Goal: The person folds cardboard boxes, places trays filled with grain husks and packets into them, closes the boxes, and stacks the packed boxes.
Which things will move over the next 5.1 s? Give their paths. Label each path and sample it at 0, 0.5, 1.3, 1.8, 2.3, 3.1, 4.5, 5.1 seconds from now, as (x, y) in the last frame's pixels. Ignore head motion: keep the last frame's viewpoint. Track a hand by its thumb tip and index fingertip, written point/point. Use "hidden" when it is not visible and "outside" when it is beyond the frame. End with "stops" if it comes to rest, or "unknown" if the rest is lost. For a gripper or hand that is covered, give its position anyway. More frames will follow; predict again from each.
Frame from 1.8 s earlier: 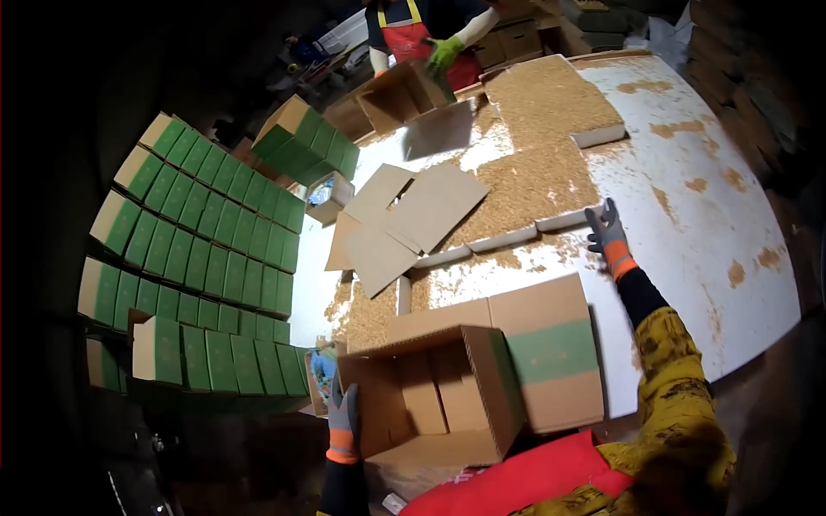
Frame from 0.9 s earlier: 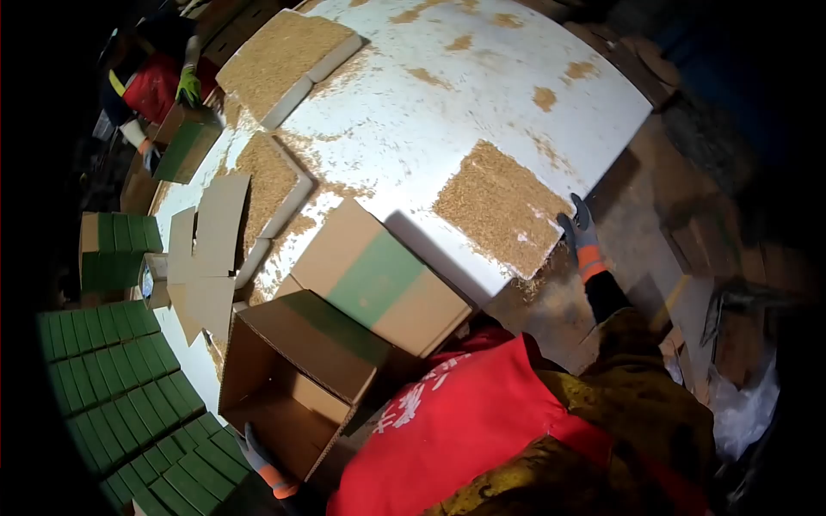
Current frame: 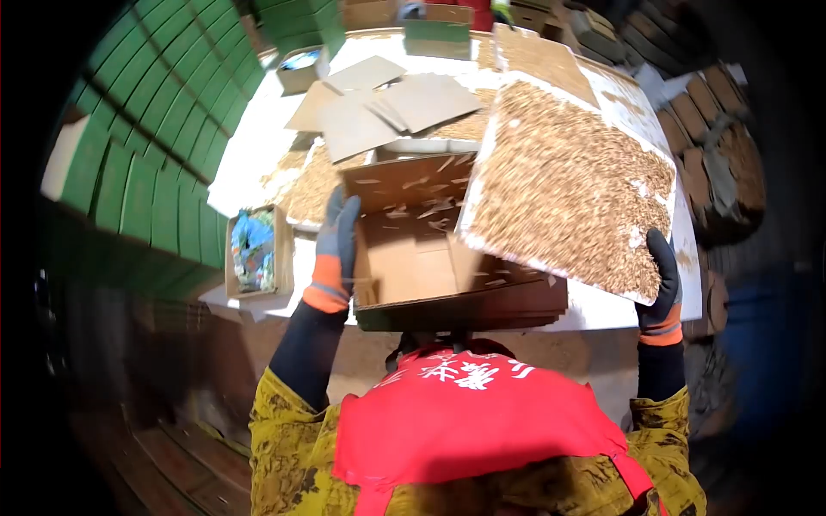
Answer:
white foam tray of husks: (570, 191) (446, 231) (435, 250) (435, 250) (435, 250) hidden hidden hidden
flat cardboard sheet: hidden (381, 96) (423, 96) (437, 82) (463, 171) (452, 241) stops
flat cardboard sheet: hidden (369, 108) (411, 104) (426, 82) (417, 143) (438, 149) (498, 44) (491, 139)
small printed packet: hidden hidden (239, 269) (218, 223) (434, 251) hidden hidden hidden
small printed packet: hidden hidden hidden hidden hidden (306, 264) (225, 262) hidden
left hand: (350, 202)/(348, 186) (280, 226)/(286, 211) (231, 280)/(227, 276) (218, 245)/(216, 235) (353, 245)/(340, 200) (309, 272)/(305, 269) (232, 258)/(218, 258) (403, 259)/(364, 237)
right hand: (650, 250)/(645, 220) (500, 220)/(517, 186) (440, 119)/(425, 99) (486, 91)/(473, 77) (494, 202)/(463, 184) (435, 301)/(416, 285) (551, 34)/(548, 34) (518, 217)/(505, 209)

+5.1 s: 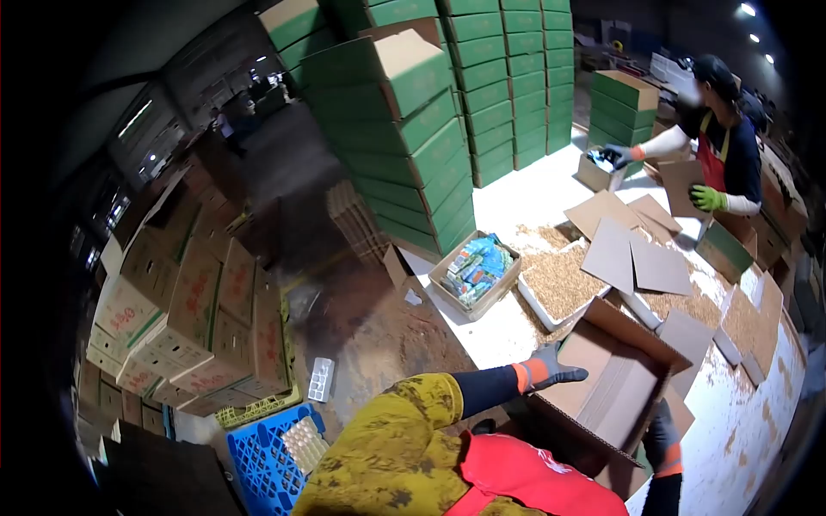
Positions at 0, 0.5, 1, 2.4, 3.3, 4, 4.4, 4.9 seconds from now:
green and brown cardboard box: (609, 381) (623, 390) (564, 110) (375, 35) stops
green and brown cardboard box: (665, 426) (665, 426) (665, 426) (665, 426) (624, 407) (621, 422) (635, 425) (600, 430)
left hand: (582, 376)/(569, 340) (583, 390)/(572, 338) (314, 130)/(315, 116) (526, 313)/(520, 272) (608, 351)/(611, 328) (599, 366)/(606, 350) (594, 391)/(602, 382) (608, 406)/(609, 393)
right hand: (659, 411)/(655, 400) (658, 420)/(658, 399) (621, 194)/(608, 168) (651, 389)/(669, 384) (713, 447)/(745, 444) (636, 457)/(647, 440) (655, 433)/(673, 403) (645, 456)/(662, 438)

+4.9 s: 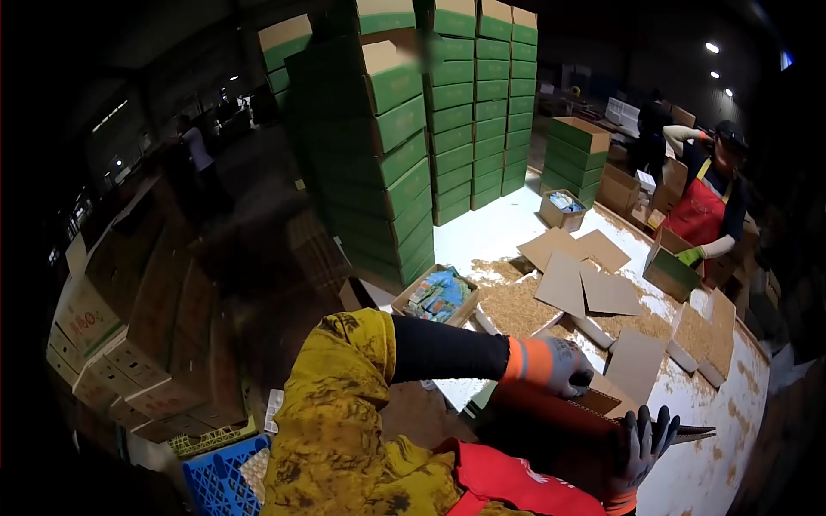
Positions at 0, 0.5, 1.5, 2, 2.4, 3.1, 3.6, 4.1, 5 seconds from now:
green and brown cardboard box: (568, 432) (603, 363) (601, 399) (585, 428) (557, 387) (552, 394) (561, 395) (559, 390) (549, 392)
white foam tray of husks: (658, 333) (658, 333) (658, 333) (658, 333) (658, 333) (643, 339) (620, 360) (603, 364) (686, 352)
left hand: (575, 393)/(575, 384) (564, 302)/(551, 300) (581, 391)/(585, 331) (596, 380)/(582, 337) (514, 326)/(523, 328) (538, 339)/(537, 328) (550, 339)/(549, 329) (547, 339)/(538, 319) (528, 341)/(529, 321)
right hand: (617, 436)/(630, 418) (611, 452)/(623, 439) (649, 392)/(685, 359) (661, 408)/(639, 402) (585, 456)/(589, 447) (652, 354)/(649, 359) (656, 343)/(659, 348) (639, 365)/(634, 360) (714, 378)/(709, 370)

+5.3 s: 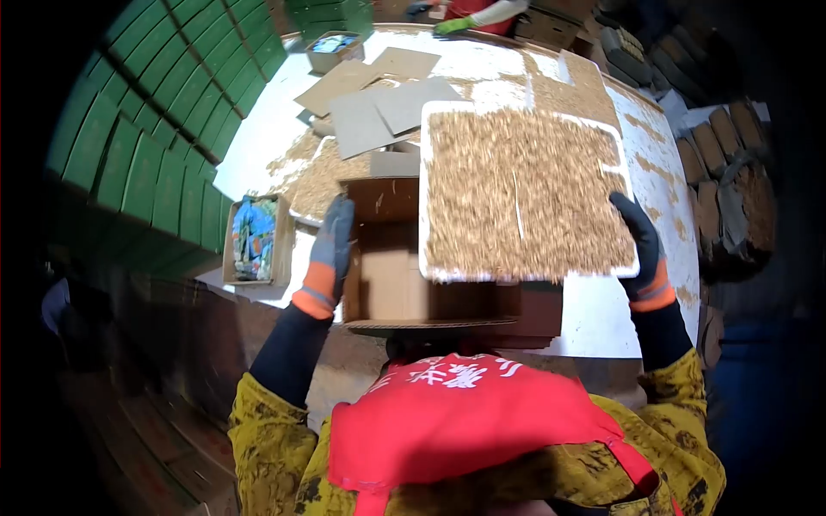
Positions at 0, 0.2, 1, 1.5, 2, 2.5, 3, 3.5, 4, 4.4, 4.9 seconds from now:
green and brown cardboard box: (419, 258) (379, 268) (422, 254) (422, 254) (422, 254) (422, 254) (422, 254) (422, 254) (422, 254) (426, 254) (441, 208)
white foam tray of husks: (523, 193) (455, 250) (417, 259) (417, 259) (417, 259) (417, 259) (417, 259) (417, 259) (417, 259) hidden hidden
flat cardboard sheet: (395, 164) (395, 164) (395, 164) (408, 164) (464, 114) (348, 183) (361, 158) (342, 181) (362, 187) (423, 262) (437, 214)
small printed packet: hidden hidden (252, 251) (240, 245) (290, 205) (333, 223) (376, 241) (415, 258) (415, 258) hidden hidden
small printed packet: hidden hidden hidden hidden (303, 254) (323, 272) (234, 245) (236, 247) hidden hidden hidden
left hand: (342, 229)/(344, 203) (333, 207)/(341, 197) (252, 253)/(246, 250) (234, 246)/(227, 251) (255, 230)/(264, 204) (327, 269)/(312, 263) (252, 252)/(247, 249) (251, 264)/(241, 254) (238, 252)/(217, 244) (329, 279)/(346, 255) (416, 230)/(406, 224)
right hand: (614, 226)/(606, 197) (561, 236)/(557, 192) (433, 157)/(445, 155) (444, 160)/(447, 154) (521, 136)/(517, 124) (487, 220)/(444, 194) (470, 206)/(455, 175) (463, 215)/(437, 189) (492, 225)/(461, 195) (465, 300)/(450, 284) (492, 192)/(487, 177)

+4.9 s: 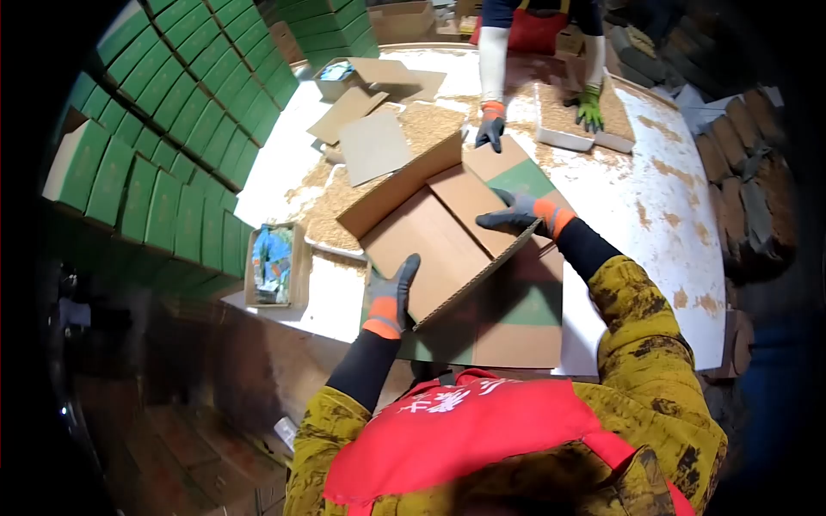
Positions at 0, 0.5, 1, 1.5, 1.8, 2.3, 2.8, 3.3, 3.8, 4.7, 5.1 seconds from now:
green and brown cardboard box: (439, 235) (375, 297) (215, 55) hidden hidden (62, 195) hidden hidden hidden hidden hidden
green and brown cardboard box: (503, 316) (503, 316) (503, 316) (503, 316) (503, 316) (503, 316) (503, 316) (492, 274) (358, 393) (393, 312) (384, 329)
left hand: (411, 259)/(404, 253) (316, 331)/(294, 293) (65, 299)/(55, 292) unknown
right hand: (482, 219)/(482, 202) (447, 286)/(448, 253) (217, 180)/(211, 134) unknown

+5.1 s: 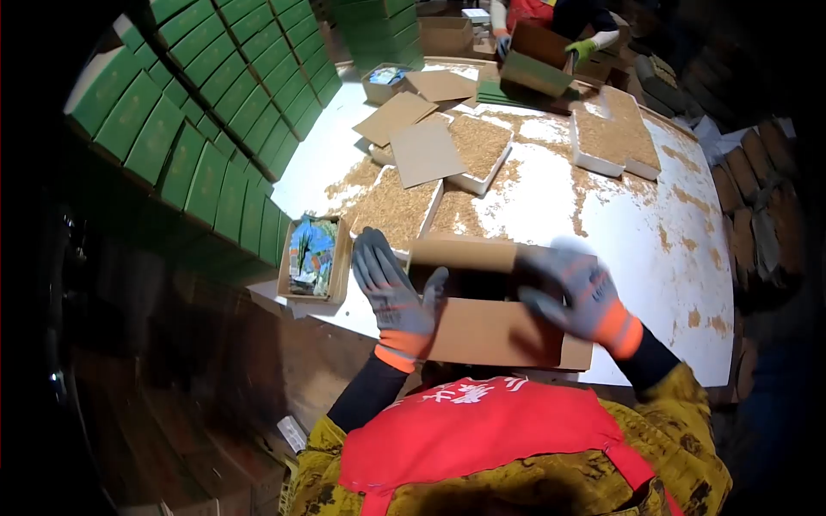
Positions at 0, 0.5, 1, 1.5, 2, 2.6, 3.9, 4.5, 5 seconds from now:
green and brown cardboard box: (497, 303) (462, 262) (464, 286) (465, 264) (468, 275) (445, 283) (472, 293) (472, 293) (466, 285)
white foam tray of husks: (394, 210) (394, 210) (394, 210) (398, 221) (405, 189) (524, 235) (467, 298) (467, 298) hidden
flat cardboard sheet: (426, 152) (426, 152) (426, 152) (426, 152) (426, 152) (426, 152) (456, 145) (503, 132) (465, 291)
small printed packet: hidden hidden hidden hidden hidden hidden (308, 256) (346, 204) hidden
left hand: (435, 270)/(377, 240) (330, 267)/(357, 256) (401, 264)/(388, 243) (406, 254)/(394, 230) (405, 256)/(394, 233) (399, 237)/(398, 228) (305, 257)/(299, 258) (341, 228)/(340, 218) (398, 291)/(398, 266)
right hand: (531, 298)/(524, 255) (557, 250)/(549, 242) (468, 176)/(465, 184) (426, 200)/(437, 196) (438, 160)/(432, 155) (613, 281)/(623, 236) (456, 181)/(462, 148) (555, 172)/(541, 145) (515, 321)/(507, 312)

